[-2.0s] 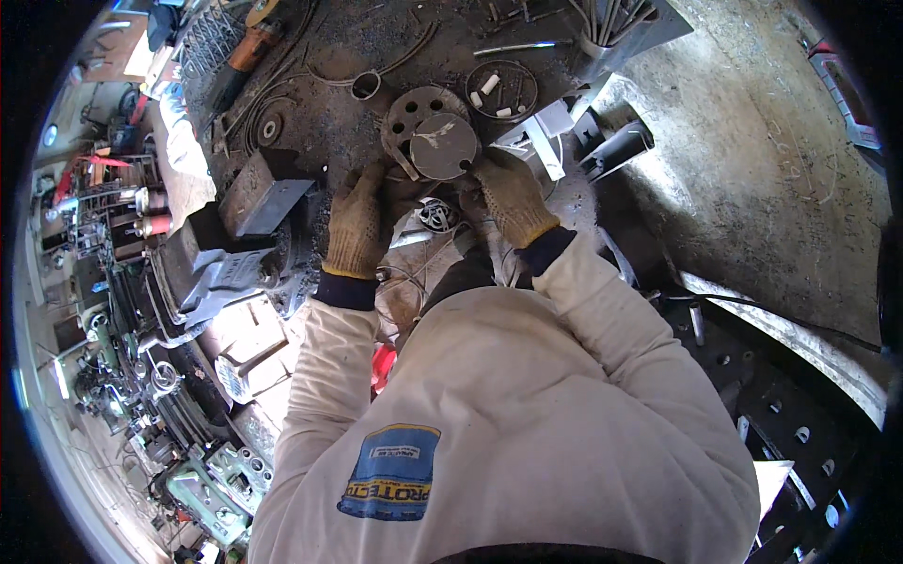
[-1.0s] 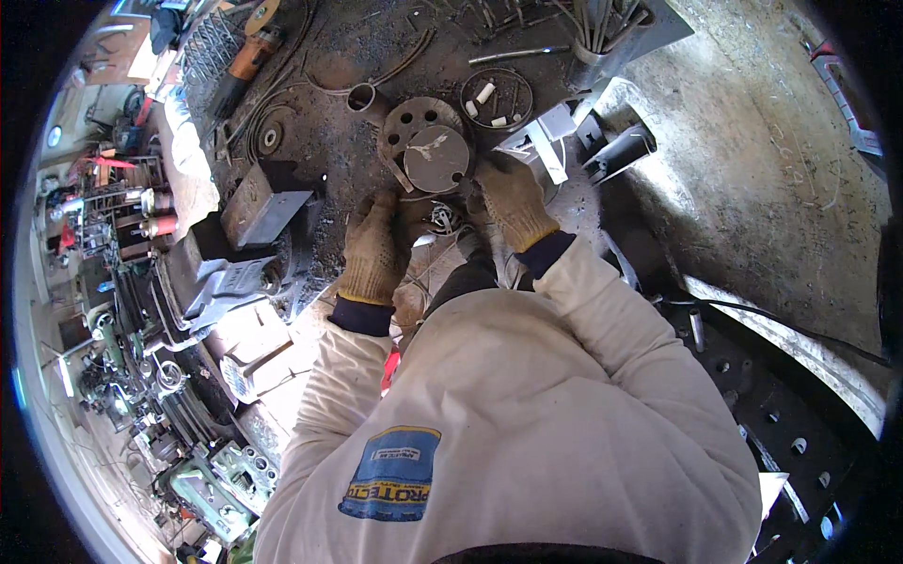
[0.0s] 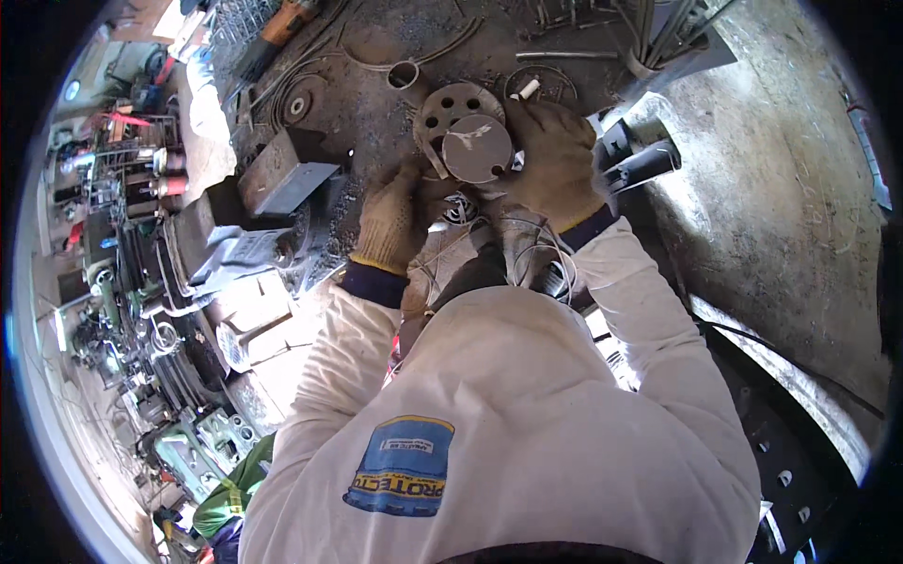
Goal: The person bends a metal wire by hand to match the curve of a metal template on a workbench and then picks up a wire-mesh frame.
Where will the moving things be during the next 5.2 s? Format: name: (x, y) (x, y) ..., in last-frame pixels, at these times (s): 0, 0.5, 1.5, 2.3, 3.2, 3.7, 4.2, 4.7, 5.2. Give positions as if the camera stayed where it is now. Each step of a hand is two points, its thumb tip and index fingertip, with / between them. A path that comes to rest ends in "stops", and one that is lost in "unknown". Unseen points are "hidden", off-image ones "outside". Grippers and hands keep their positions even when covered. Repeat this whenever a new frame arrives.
curved metal wire: (454, 183) (445, 182) (437, 194) (445, 181) (446, 184) (456, 194) (458, 196) (470, 183) (498, 214)
left hand: (422, 176)/(431, 160) (426, 175)/(449, 179) (390, 130)/(438, 175) (417, 147)/(435, 159) (405, 178)/(400, 154) (394, 137)/(361, 116) (388, 126)/(370, 104) (413, 152)/(421, 142) (402, 177)/(411, 150)
right hand: (491, 173)/(511, 101) (483, 175)/(509, 98) (495, 179)/(512, 104) (482, 184)/(523, 102) (477, 183)/(514, 104) (482, 176)/(512, 107) (488, 172)/(514, 107) (497, 176)/(512, 161) (521, 200)/(513, 191)

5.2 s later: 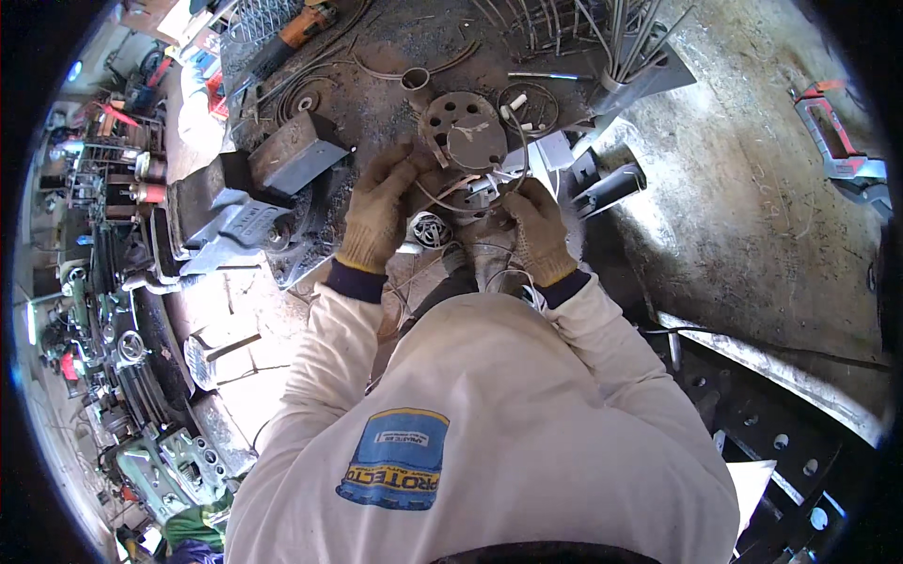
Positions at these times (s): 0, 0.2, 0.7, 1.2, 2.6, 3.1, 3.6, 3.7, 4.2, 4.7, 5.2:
curved metal wire: (487, 207) (481, 203) (396, 182) (295, 189) (442, 257) (436, 236) (432, 247) (430, 255) (445, 263) (416, 238) (431, 240)
left hand: (405, 167)/(413, 148) (382, 176)/(397, 144) (286, 209)/(293, 152) (185, 240)/(182, 185) (351, 218)/(360, 204) (360, 196)/(369, 195) (357, 214)/(363, 214) (360, 213)/(367, 211) (335, 251)/(339, 230) (343, 195)/(354, 193) (355, 217)/(362, 216)
right hand: (507, 197)/(500, 190) (510, 189)/(502, 181) (436, 158)/(424, 143) (338, 103)/(317, 107) (462, 224)/(449, 232) (459, 195)/(451, 211) (461, 205)/(471, 198) (443, 242)/(456, 206) (456, 229)/(452, 245) (443, 212)/(430, 220) (450, 206)/(440, 221)

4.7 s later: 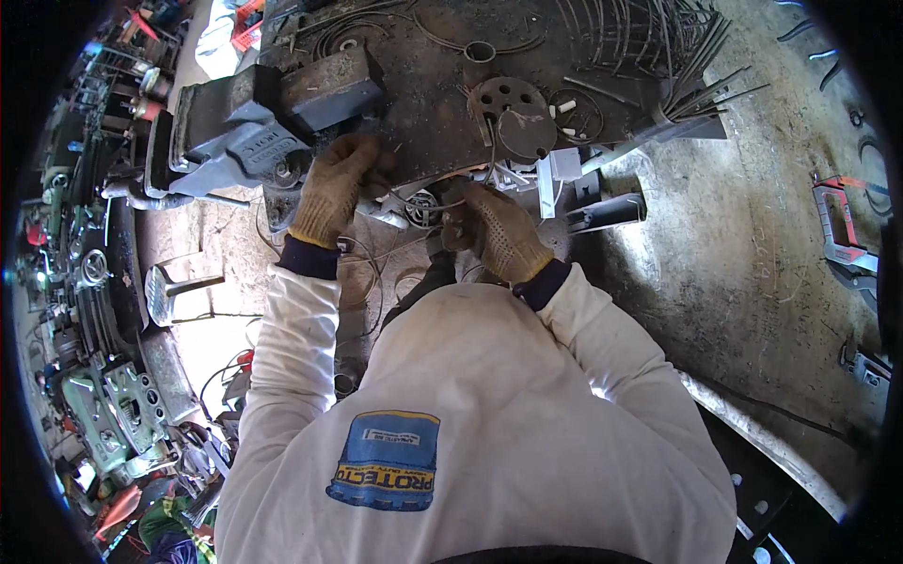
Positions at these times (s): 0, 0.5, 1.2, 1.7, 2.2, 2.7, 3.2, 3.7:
curved metal wire: (435, 209) (451, 214) outside hidden hidden hidden hidden hidden
bundle of curved metal wires: (330, 30) (330, 30) (330, 30) (330, 30) (330, 30) (330, 30) (338, 13) (349, 4)
left hand: (372, 144)/(381, 146) (379, 171)/(384, 172) (322, 3)/outside (302, 16)/(296, 14) (409, 6)/(420, 0) (343, 4)/(340, 1) (344, 44)/(337, 38) (343, 42)/(335, 39)
right hand: (470, 189)/(454, 195) (479, 186)/(463, 198) (547, 138)/(509, 151) (580, 205)/(553, 205) (561, 196)/(542, 198) (573, 232)/(559, 232) (553, 229)/(543, 228) (553, 232)/(540, 232)

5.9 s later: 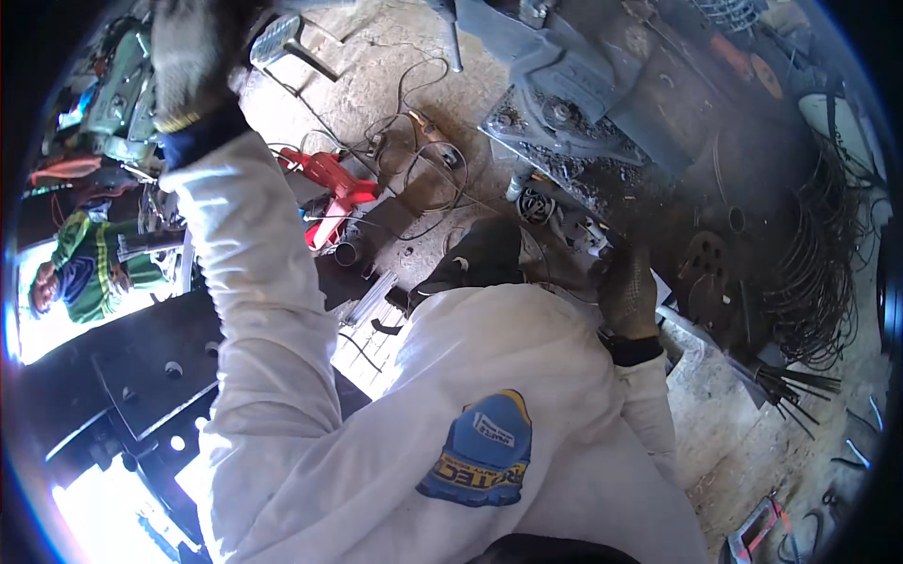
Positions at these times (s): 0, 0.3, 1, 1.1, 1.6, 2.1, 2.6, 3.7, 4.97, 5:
bundle of curved metal wires: (233, 35) (293, 98) (303, 39) (307, 37) outside outside outside outside outside outside
left hand: outside (299, 78)/(300, 74) (317, 47)/(317, 45) (317, 43)/(319, 43) outside outside outside outside outside outside
right hand: (627, 243)/(605, 235) (600, 249)/(613, 232) (629, 251)/(619, 243) (613, 229)/(614, 220) (627, 237)/(624, 241) (527, 253)/(539, 248) (387, 105)/(383, 116) outside (681, 17)/(696, 41) (668, 8)/(681, 27)

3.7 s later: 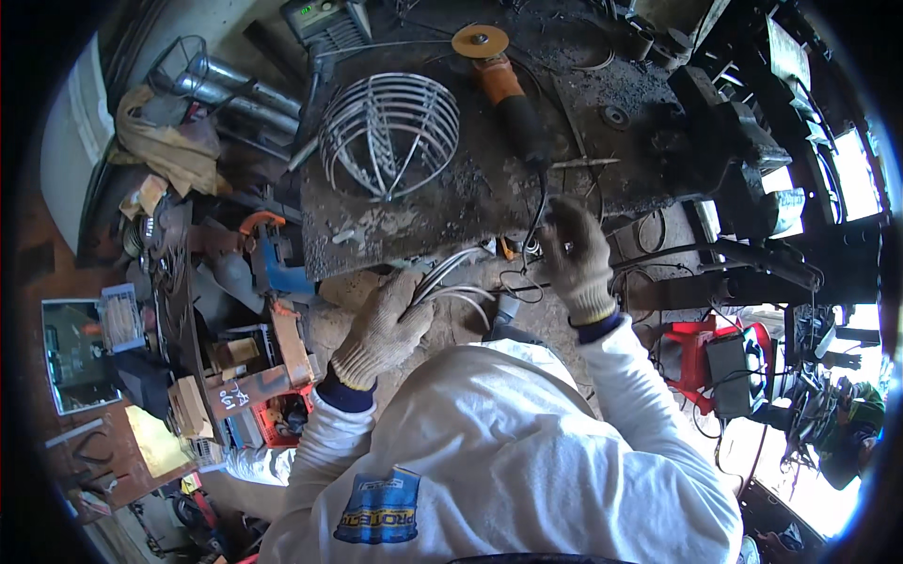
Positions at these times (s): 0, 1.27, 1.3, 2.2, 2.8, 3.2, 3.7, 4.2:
bundle of curved metal wires: (435, 286) (484, 193) (488, 187) (491, 177) (500, 174) (465, 166) stops
orange and black angle grinder: (506, 96) (506, 96) (506, 96) (506, 96) (506, 96) (506, 96) (541, 91) (542, 83)
left hand: (426, 305)/(420, 298) (475, 215)/(479, 215) (476, 204)/(481, 204) (482, 179)/(469, 179) (496, 183)/(480, 173) (426, 227)/(432, 209) (399, 250)/(403, 240) (398, 245)/(401, 234)
right hand: (541, 227)/(555, 201) (558, 127)/(587, 100) (569, 142)/(596, 115) (552, 218)/(560, 184) (489, 238)/(498, 211) (497, 217)/(500, 205) (533, 146)/(530, 128) (531, 132)/(526, 126)

